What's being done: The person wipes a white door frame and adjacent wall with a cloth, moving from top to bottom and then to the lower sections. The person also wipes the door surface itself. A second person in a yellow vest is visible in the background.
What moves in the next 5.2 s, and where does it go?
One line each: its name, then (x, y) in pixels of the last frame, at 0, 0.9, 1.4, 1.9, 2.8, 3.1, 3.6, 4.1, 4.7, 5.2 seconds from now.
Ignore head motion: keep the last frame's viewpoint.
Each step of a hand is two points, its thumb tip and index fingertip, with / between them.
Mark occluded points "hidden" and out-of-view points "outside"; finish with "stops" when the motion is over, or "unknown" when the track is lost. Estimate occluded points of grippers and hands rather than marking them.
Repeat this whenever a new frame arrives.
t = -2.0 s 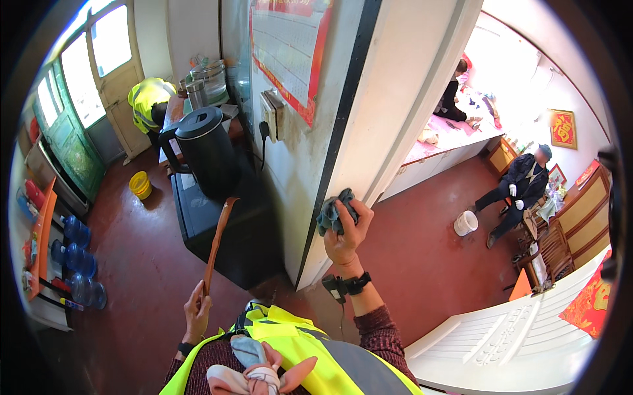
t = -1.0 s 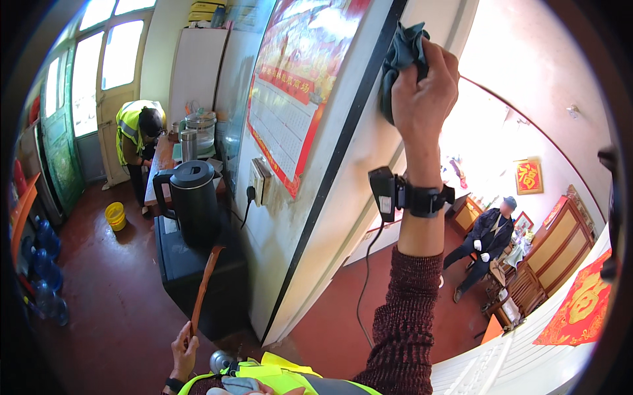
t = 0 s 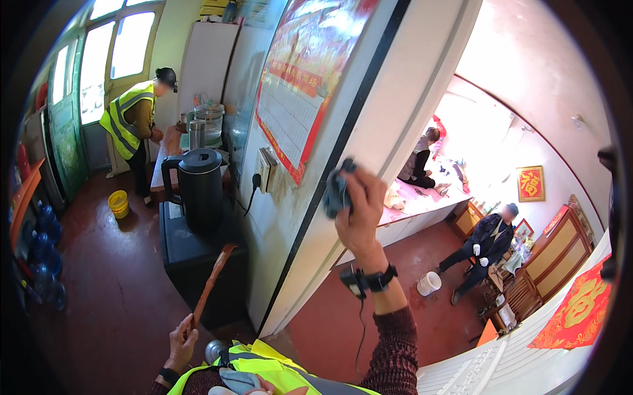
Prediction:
blue-gray cleaning cloth: (338, 188) (416, 23) (402, 37) (320, 218) (314, 244) (289, 283) (293, 276) (279, 312) (272, 336) (264, 328)
wooden back scratcher: (210, 283) (182, 285) (200, 287) (196, 289) (181, 305) (187, 306) (189, 320) (188, 321) (183, 331) (185, 349)
left hand: (195, 332)/(191, 316) (180, 334)/(173, 320) (190, 333)/(184, 318) (185, 337)/(180, 321) (177, 352)/(170, 336) (180, 350)/(174, 333) (181, 362)/(175, 345) (177, 362)/(172, 344) (167, 370)/(164, 353) (170, 380)/(168, 366)
right hand: (352, 204)/(343, 171) (435, 4)/outside (377, 25)/(411, 28) (305, 227)/(341, 207) (307, 244)/(325, 233) (284, 284)/(296, 274) (291, 274)/(305, 264) (280, 306)/(291, 300) (276, 327)/(282, 326) (271, 320)/(272, 319)

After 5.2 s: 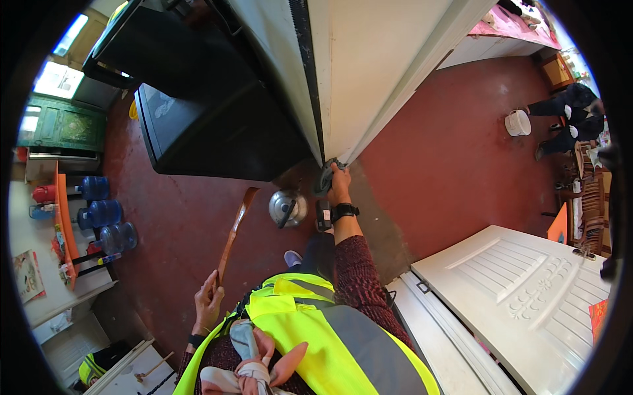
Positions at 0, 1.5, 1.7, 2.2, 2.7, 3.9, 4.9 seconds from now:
blue-gray cleaning cloth: (327, 175) (358, 151) (448, 75) (332, 113) (307, 129) (328, 139) (334, 150)
wooden back scratcher: (230, 240) (259, 230) (259, 238) (266, 265) (280, 269) (358, 301) (368, 249)
left hand: (221, 288)/(215, 272) (259, 274)/(251, 259) (265, 279)/(255, 264) (281, 304)/(269, 293) (312, 295)/(296, 291) (399, 300)/(386, 305) (396, 241)/(390, 241)
right hand: (334, 162)/(336, 161) (374, 122)/(374, 116) (434, 63)/(471, 26) (355, 125)/(322, 111) (331, 135)/(307, 138) (336, 150)/(331, 154) (342, 149)/(338, 157)

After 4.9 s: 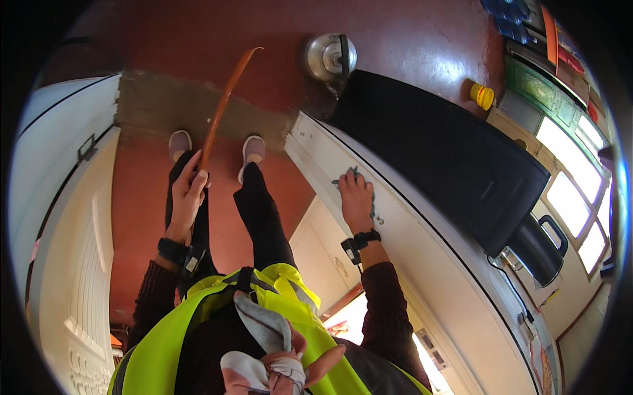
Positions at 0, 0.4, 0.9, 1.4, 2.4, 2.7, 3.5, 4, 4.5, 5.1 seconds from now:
blue-gray cleaning cloth: (354, 182) (333, 162) (388, 198) (327, 162) (361, 197) (353, 196) (354, 198) (323, 158) (369, 183) (372, 197)
wooden back scratcher: (219, 114) (222, 114) (205, 89) (197, 73) (236, 61) (233, 60) (227, 69) (219, 69) (223, 72) (239, 63)
left hand: (204, 172)/(202, 153) (208, 165)/(207, 151) (190, 129)/(195, 114) (189, 91)/(192, 76) (209, 96)/(218, 80) (206, 95)/(215, 79) (206, 103)/(213, 85) (201, 106)/(205, 85) (201, 106)/(208, 89) (206, 113)/(214, 93)
right hand: (346, 188)/(344, 177) (326, 169)/(325, 161) (382, 217)/(384, 194) (321, 165)/(319, 154) (351, 200)/(350, 192) (347, 200)/(344, 188) (351, 204)/(349, 188) (314, 159)/(311, 148) (365, 181)/(372, 164) (375, 202)/(388, 196)

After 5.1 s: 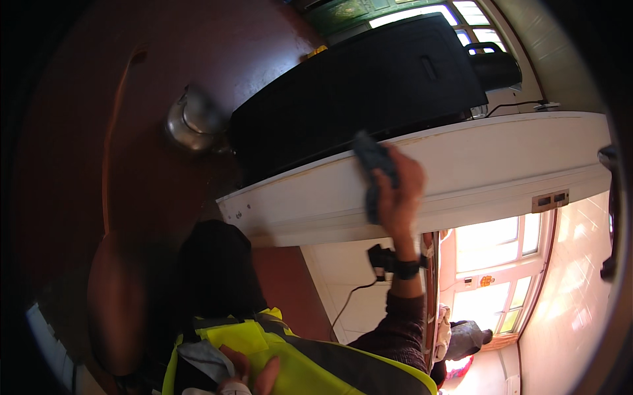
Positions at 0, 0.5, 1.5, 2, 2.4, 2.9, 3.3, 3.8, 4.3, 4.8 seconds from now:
blue-gray cleaning cloth: (375, 170) (446, 149) (332, 174) (239, 216) (272, 185) (221, 203) (247, 218) (233, 215) (221, 201) (219, 201)
wooden back scratcher: (106, 178) (107, 170) (101, 198) (94, 211) (105, 214) (96, 228) (98, 227) (93, 227) (95, 228) (99, 228)
left hand: (120, 272)/(111, 241) (108, 255)/(105, 234) (118, 276)/(105, 244) (105, 277)/(97, 252) (112, 272)/(106, 247) (109, 288)/(98, 263) stops
right hand: (380, 172)/(387, 148) (442, 160)/(453, 141) (338, 195)/(334, 175) (242, 231)/(239, 224) (279, 205)/(269, 191) (221, 217)/(219, 212) (231, 229)/(228, 226) (225, 227)/(224, 226) (219, 212)/(217, 210) (217, 212)/(216, 210)

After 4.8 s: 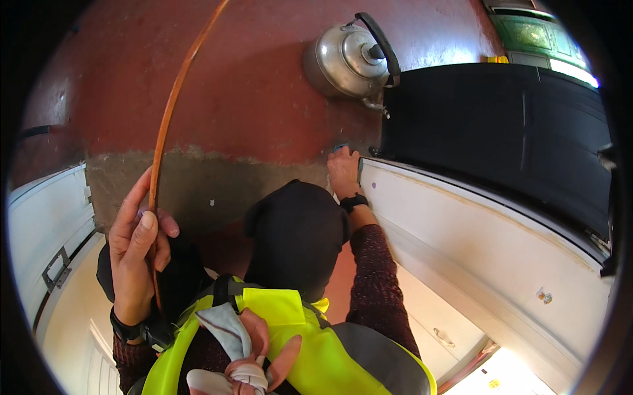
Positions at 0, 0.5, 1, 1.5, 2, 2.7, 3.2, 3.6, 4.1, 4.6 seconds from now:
blue-gray cleaning cloth: (343, 155) (342, 154) (354, 156) (366, 193) (337, 193) (411, 252) (370, 144) (194, 59) hidden hidden
wooden back scratcher: (162, 133) (165, 138) (158, 144) (157, 133) (167, 120) (224, 96) (165, 155) (48, 184) (63, 166) (72, 172)
left hand: (146, 209)/(150, 172) (147, 214)/(152, 174) (145, 210)/(149, 172) (141, 205)/(146, 168) (143, 201)/(151, 165) (168, 221)/(181, 170) (157, 236)/(170, 174) (70, 251)/(76, 204) (78, 231)/(83, 201) (80, 209)/(82, 185)
right hand: (335, 165)/(335, 162) (337, 167)/(337, 163) (348, 171)/(346, 168) (352, 203)/(350, 202) (326, 205)/(327, 204) (401, 276)/(402, 257) (382, 174)/(374, 150) (197, 49)/(197, 19) unknown

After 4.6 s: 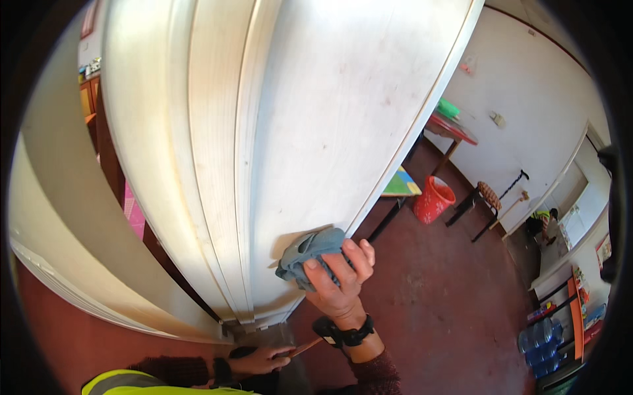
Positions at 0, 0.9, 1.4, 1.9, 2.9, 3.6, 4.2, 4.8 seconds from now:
blue-gray cleaning cloth: (311, 256) outside outside outside outside hidden (223, 300) outside
wooden back scratcher: (307, 346) (327, 323) (332, 323) (340, 322) (339, 331) (339, 336) (328, 349) (335, 333)
left hand: (290, 361)/(294, 349) (301, 357)/(302, 344) (305, 355)/(305, 341) (311, 353)/(311, 340) (316, 362)/(316, 342) (315, 367)/(314, 348) (318, 369)/(318, 349) (314, 365)/(313, 345)
right hand: (306, 259)/(301, 257) (424, 10)/outside outside outside unknown

